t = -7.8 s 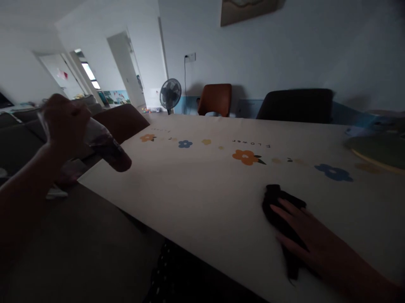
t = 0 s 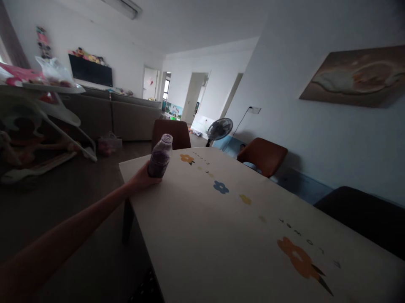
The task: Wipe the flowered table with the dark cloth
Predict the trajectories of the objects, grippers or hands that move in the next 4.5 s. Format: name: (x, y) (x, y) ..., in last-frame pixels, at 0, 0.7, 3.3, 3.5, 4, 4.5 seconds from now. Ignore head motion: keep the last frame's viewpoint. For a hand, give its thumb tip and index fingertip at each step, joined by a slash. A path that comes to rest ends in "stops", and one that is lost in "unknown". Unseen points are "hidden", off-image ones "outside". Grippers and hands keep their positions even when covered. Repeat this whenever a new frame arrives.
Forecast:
dark cloth: hidden (307, 271) outside (282, 256) (197, 177) (194, 190)

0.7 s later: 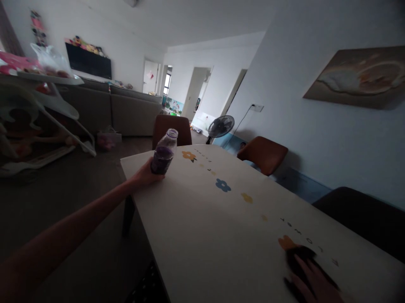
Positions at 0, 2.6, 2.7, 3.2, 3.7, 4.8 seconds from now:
dark cloth: (305, 268) outside (281, 253) (198, 174) (195, 188) outside
plastic bottle of dark drink: (164, 153) (159, 149) stops
right hand: (283, 266)/(277, 244) outside/(321, 289) (266, 254)/(272, 241) (185, 173)/(195, 169) (184, 191)/(191, 182) outside

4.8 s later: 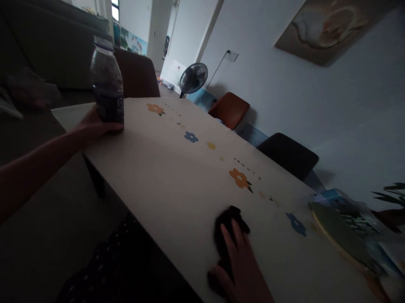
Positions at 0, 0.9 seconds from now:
dark cloth: (228, 236) (113, 155)
right hand: (214, 259)/(223, 226) (94, 174)/(102, 156)

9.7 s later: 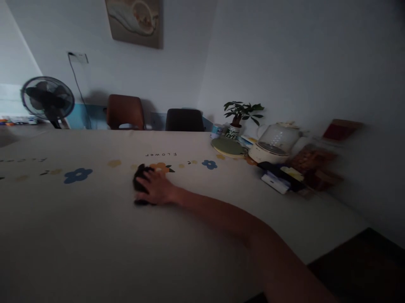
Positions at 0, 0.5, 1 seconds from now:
dark cloth: (142, 183) (136, 214) (196, 198)
right hand: (134, 198)/(136, 179) (135, 228)/(134, 205) (237, 194)/(229, 189)

